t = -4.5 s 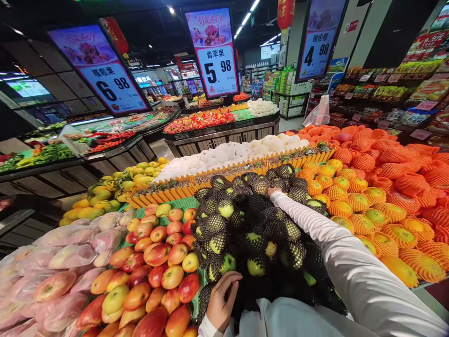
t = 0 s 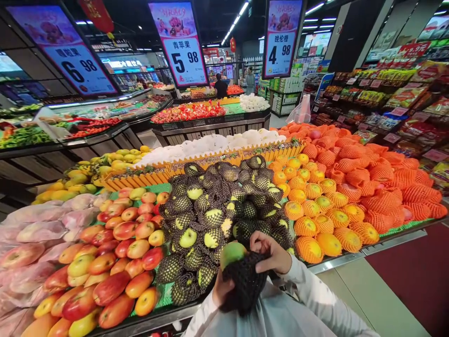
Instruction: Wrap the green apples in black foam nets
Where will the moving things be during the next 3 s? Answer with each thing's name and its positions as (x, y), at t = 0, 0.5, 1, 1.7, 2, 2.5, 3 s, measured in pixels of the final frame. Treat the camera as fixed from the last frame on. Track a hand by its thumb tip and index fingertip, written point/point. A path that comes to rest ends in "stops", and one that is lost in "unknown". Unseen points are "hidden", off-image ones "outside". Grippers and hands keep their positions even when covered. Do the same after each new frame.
green apple: (234, 259) (262, 267) (254, 238) (259, 228) (244, 183) (232, 177) (236, 181)
black foam net: (245, 280) (261, 262) (253, 237) (260, 228) (242, 183) (232, 176) (236, 180)
right hand: (255, 272)/(253, 248) (264, 227)/(264, 223) (259, 250)/(253, 214) (255, 232)/(258, 205) (240, 190)/(242, 172) (239, 179)/(232, 163) (266, 176)/(267, 179)

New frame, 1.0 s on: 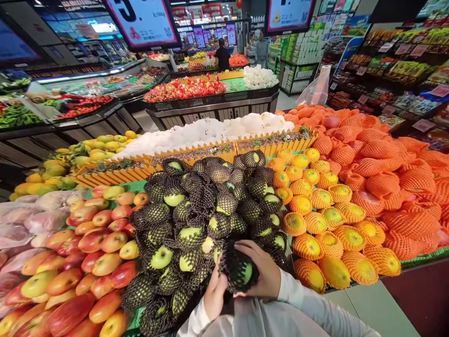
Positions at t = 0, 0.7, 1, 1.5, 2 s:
green apple: (239, 270) (247, 253) (234, 188) (221, 178) (226, 183)
black foam net: (237, 268) (248, 253) (232, 189) (221, 177) (226, 182)
right hand: (238, 308)/(235, 249) (237, 272)/(246, 230) (225, 204)/(230, 178) (228, 184)/(220, 162) (263, 179)/(265, 182)

